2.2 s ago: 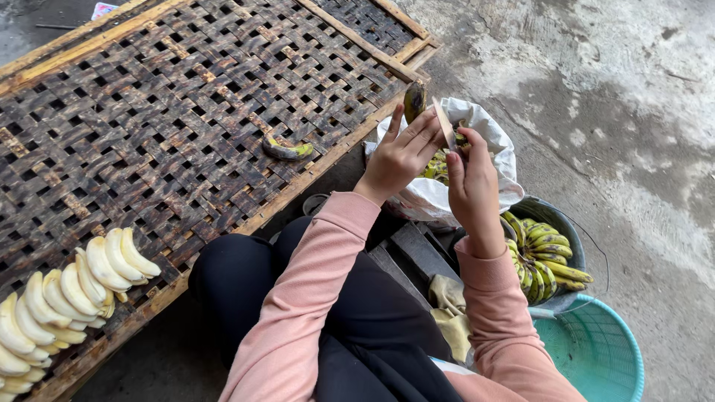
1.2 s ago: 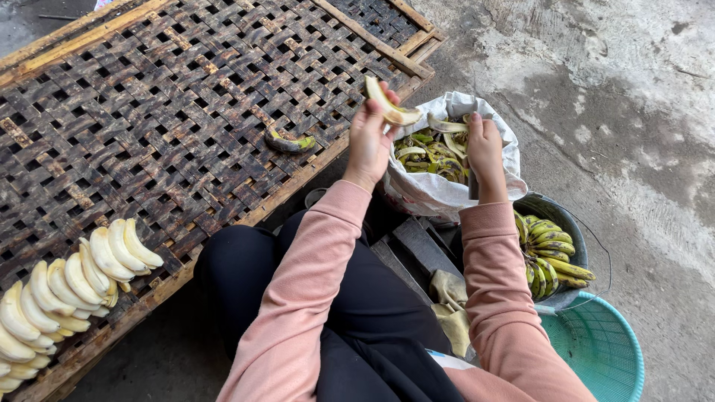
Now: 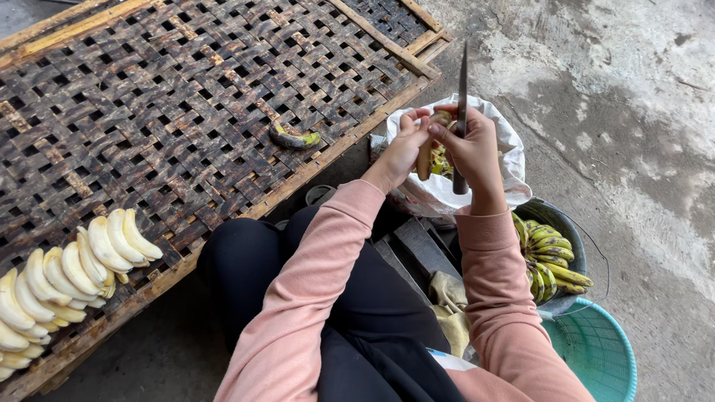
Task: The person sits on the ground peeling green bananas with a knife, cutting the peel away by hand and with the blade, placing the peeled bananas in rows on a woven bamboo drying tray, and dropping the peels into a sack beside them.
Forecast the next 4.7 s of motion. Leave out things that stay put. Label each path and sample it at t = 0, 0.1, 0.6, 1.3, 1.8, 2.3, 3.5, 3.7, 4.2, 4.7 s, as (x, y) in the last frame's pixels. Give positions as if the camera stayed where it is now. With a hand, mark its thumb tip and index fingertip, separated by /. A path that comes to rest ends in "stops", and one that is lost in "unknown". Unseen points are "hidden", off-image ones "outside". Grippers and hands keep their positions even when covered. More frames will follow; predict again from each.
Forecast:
kitchen knife: (461, 121) (458, 116) (472, 119) (467, 123) (513, 181) (435, 158) hidden hidden (447, 157) (264, 58)
small green banana: (428, 140) (426, 138) (426, 121) (418, 106) (441, 126) (406, 129) (395, 126) (401, 131) (367, 109) (244, 98)
left hand: (421, 116)/(429, 115) (415, 111)/(427, 117) (413, 105)/(419, 103) (433, 116)/(414, 104) (436, 148)/(443, 126) (390, 98)/(396, 83) (375, 93)/(390, 95) (387, 102)/(400, 98) (337, 89)/(364, 65) (203, 68)/(208, 44)
right hand: (437, 126)/(441, 112) (430, 124)/(433, 112) (449, 117)/(448, 115) (441, 132)/(443, 124) (526, 119)/(524, 115) (418, 156)/(429, 130) (406, 155)/(404, 123) (407, 150)/(407, 117) (407, 118)/(388, 69) (291, 81)/(261, 28)

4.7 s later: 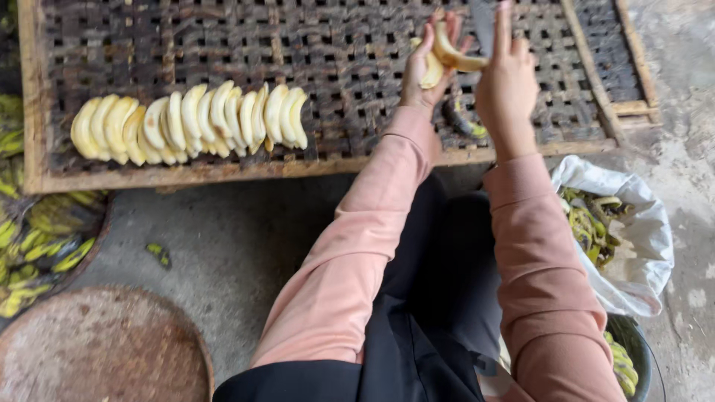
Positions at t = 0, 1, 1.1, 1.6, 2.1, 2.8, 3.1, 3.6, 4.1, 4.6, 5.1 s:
kitchen knife: (487, 33) (498, 61) (494, 61) (548, 67) (635, 256) (624, 210) (616, 213) (622, 222) (615, 227) (600, 243) (615, 228)
small green banana: (438, 58) (154, 100) (166, 96) hidden hidden hidden hidden hidden hidden hidden hidden
dark-patched green banana: (461, 121) (461, 121) (461, 121) (461, 121) (462, 131) (609, 170) (613, 167) (613, 172) (603, 176) (600, 179) (598, 173)
left hand: (429, 12)/outside (156, 102)/(147, 91) (165, 98)/(153, 85) (200, 41)/(162, 19) (461, 123)/(465, 120) (591, 186)/(622, 178) (592, 194)/(617, 190) (593, 193)/(623, 186) (587, 199)/(614, 194) (584, 200)/(605, 197) (586, 187)/(615, 185)
right hand: (490, 67)/(512, 5) (494, 81)/(521, 30) (491, 81)/(518, 32) (540, 88)/(586, 43) (629, 253)/(686, 241) (615, 221)/(646, 197) (606, 226)/(630, 207) (634, 218)/(622, 201) (634, 214)/(611, 210) (622, 212)/(601, 212) (631, 221)/(617, 198)

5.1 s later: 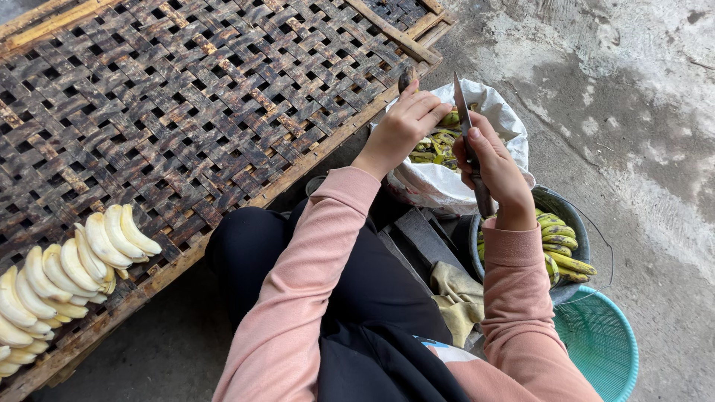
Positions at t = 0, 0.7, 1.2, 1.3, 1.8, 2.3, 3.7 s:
kitchen knife: (469, 140) (478, 135) (470, 138) (472, 132) (434, 147) (423, 125) (476, 94)
dark-patched green banana: (426, 105) (450, 122) (407, 89) (417, 91) (432, 115) (428, 115) (442, 103)
left hand: (432, 118)/(449, 104) (443, 132)/(458, 110) (401, 89)/(407, 69) (403, 89)/(414, 76) (416, 98)/(431, 107) (415, 94)/(426, 110) (430, 109)/(433, 92)
right hand: (474, 128)/(456, 113) (488, 109)/(461, 124) (474, 125)/(476, 106) (471, 125)/(477, 96) (432, 160)/(431, 119) (426, 136)/(429, 118) (451, 93)/(449, 95)

